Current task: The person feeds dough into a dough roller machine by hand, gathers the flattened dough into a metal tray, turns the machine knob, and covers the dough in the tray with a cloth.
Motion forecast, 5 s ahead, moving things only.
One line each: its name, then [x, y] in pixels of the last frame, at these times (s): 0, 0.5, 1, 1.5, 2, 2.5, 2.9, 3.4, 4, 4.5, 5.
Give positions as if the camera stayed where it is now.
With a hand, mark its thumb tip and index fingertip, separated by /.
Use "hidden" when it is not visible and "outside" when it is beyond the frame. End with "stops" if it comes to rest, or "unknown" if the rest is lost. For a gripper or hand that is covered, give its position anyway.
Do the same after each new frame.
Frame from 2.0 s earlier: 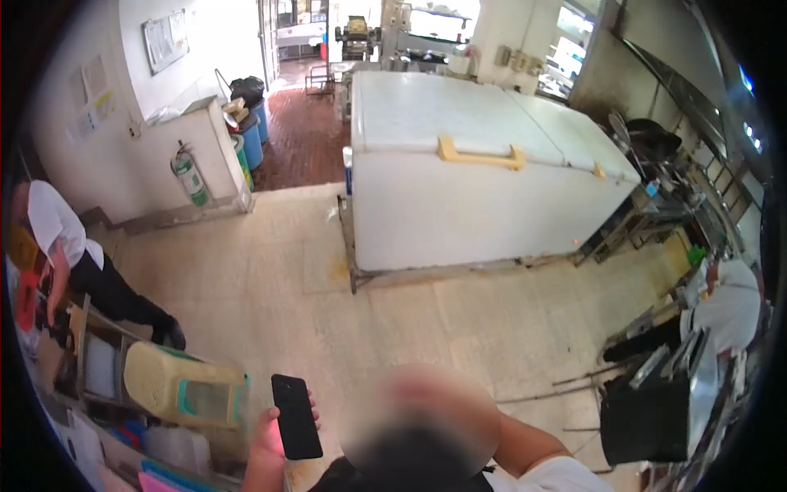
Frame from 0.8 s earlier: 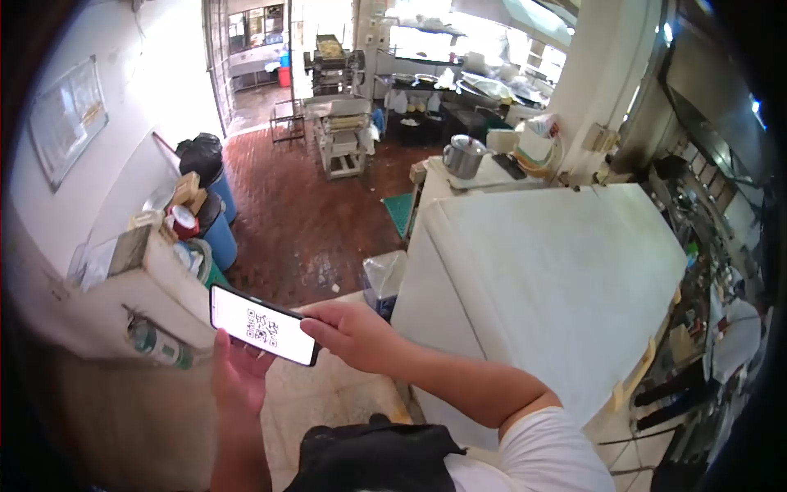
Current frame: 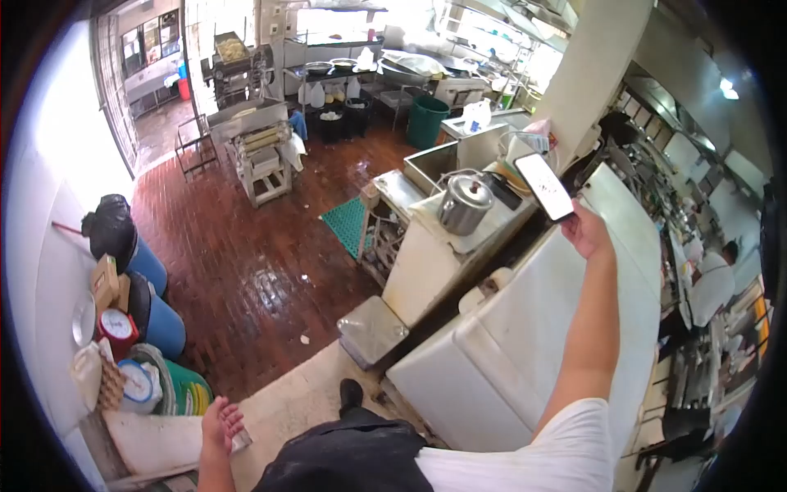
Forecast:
black smartphone: [544, 187] [498, 203] [504, 223] [509, 227] hidden hidden hidden hidden hidden hidden hidden
left hand: [217, 400]/[226, 404] [239, 399]/[238, 405] [238, 384]/[239, 392] [237, 421]/[238, 431] [227, 398]/[229, 408] [163, 336]/[166, 344] [172, 302]/[172, 308] [150, 235]/[150, 241] [159, 181]/[158, 186] [157, 139]/[157, 143] [172, 141]/[170, 145]
right hand: [575, 200]/[567, 205] [517, 208]/[512, 212] [494, 207]/[500, 211] [490, 208]/[497, 207] [522, 152]/[533, 147] [310, 98]/[315, 94] [240, 168]/[246, 166] [202, 156]/[208, 156] [202, 122]/[208, 124] [189, 124]/[195, 127] [204, 115]/[209, 118]

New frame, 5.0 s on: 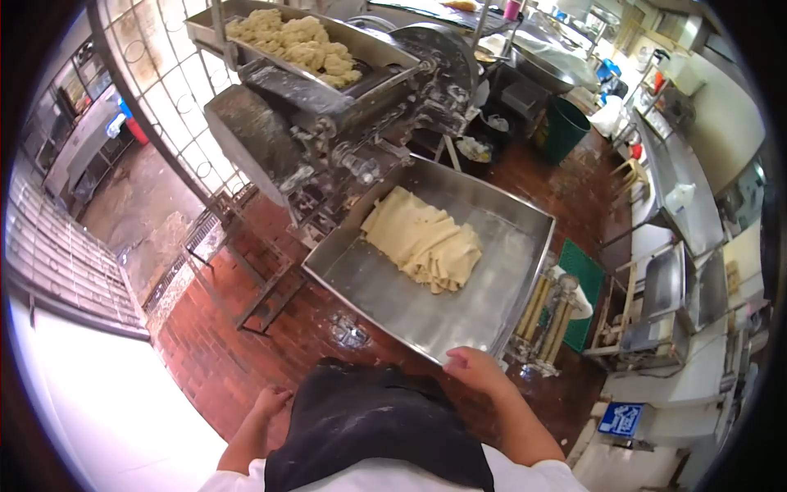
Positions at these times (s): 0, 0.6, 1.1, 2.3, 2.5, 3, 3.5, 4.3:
left hand: [291, 395]/[287, 396] [312, 303]/[313, 308] [316, 349]/[309, 353] [320, 24]/[316, 42] [320, 22]/[314, 36] [369, 53]/[372, 50] [335, 83]/[328, 84] [358, 58]/[347, 59]
right hand: [447, 369]/[450, 357] [488, 400]/[488, 401] [498, 375]/[496, 379] [564, 354]/[558, 362] [543, 322]/[540, 325] [488, 234]/[487, 235] [399, 163]/[393, 168] [374, 110]/[355, 108]

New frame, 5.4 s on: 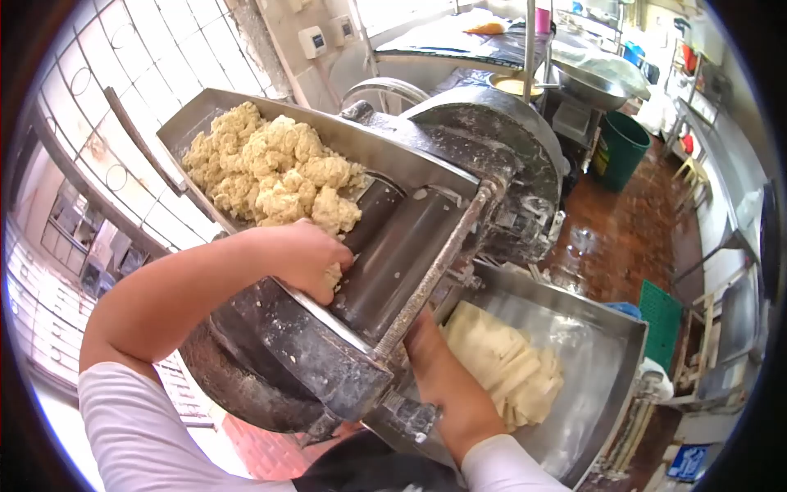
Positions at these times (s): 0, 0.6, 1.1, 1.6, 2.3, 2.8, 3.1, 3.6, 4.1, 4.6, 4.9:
pile of crumbly dough lumps: [271, 172] [257, 165] [347, 194] [347, 194] [282, 181] [268, 172] [261, 168] [269, 171] [277, 172] [289, 185] [283, 176]
left hand: [330, 286]/[339, 267] [336, 234]/[367, 199] [289, 216]/[306, 198] [226, 189]/[233, 171] [340, 281]/[349, 264] unknown
right hand: [397, 258]/[376, 253] [424, 288]/[406, 285] outside [581, 469]/[573, 470] [585, 486]/[576, 487] unknown

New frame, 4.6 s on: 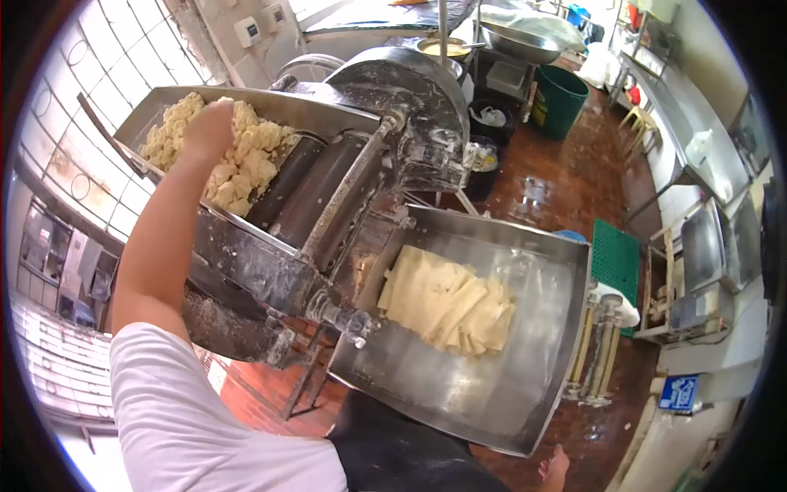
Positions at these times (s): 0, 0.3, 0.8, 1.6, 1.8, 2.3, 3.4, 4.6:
pile of crumbly dough lumps: [231, 150] [226, 145] [199, 139] [227, 154] [220, 151] [207, 133] [195, 137] [212, 138]
left hand: [227, 120]/[228, 117] [197, 128]/[197, 126] [272, 147]/[283, 128] [220, 100]/[224, 87] [232, 113]/[239, 101] [247, 179]/[263, 156] [254, 156]/[272, 114] [233, 201]/[231, 193]
right hand: [559, 445]/[554, 450] [565, 445]/[559, 451] [558, 448]/[551, 454] [550, 453]/[546, 458] [550, 445]/[547, 448] [551, 436]/[547, 441] [551, 432]/[546, 437] [541, 445]/[536, 450]

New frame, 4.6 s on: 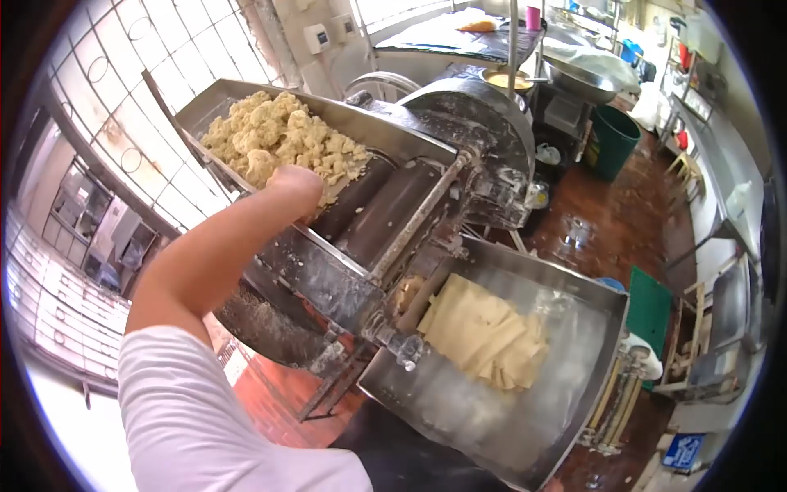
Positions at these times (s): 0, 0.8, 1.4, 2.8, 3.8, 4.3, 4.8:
left hand: [300, 209]/[297, 200] [343, 168]/[338, 176] [366, 170]/[364, 172] [349, 215]/[364, 203] [350, 212]/[365, 203] [345, 205]/[350, 204] [292, 155]/[295, 153]
right hand: [547, 485]/[541, 489] outside outside outside outside outside outside

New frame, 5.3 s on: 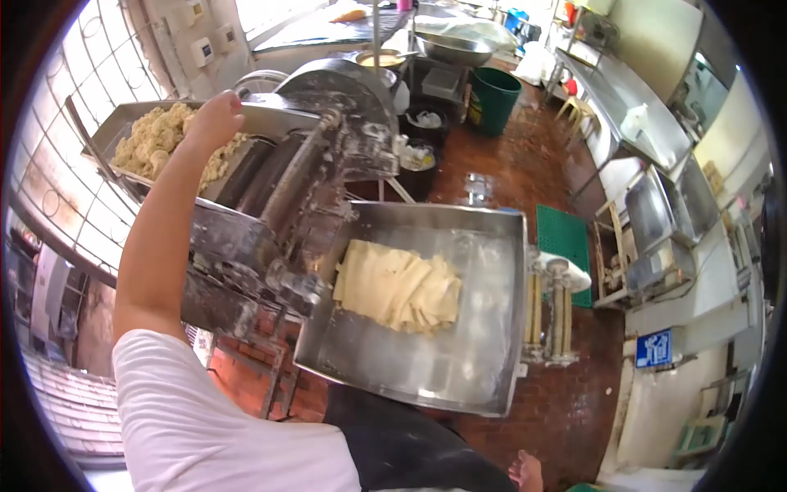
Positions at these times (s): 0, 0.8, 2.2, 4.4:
large belt pulley wheel: [262, 81] hidden hidden [262, 117]
left hand: [236, 118]/[235, 109] [546, 445]/[542, 434] [531, 398]/[526, 378] [566, 224]/[568, 231]
right hand: [522, 451]/[518, 456] [599, 450]/[590, 451] [620, 266]/[617, 265] [259, 89]/[259, 94]

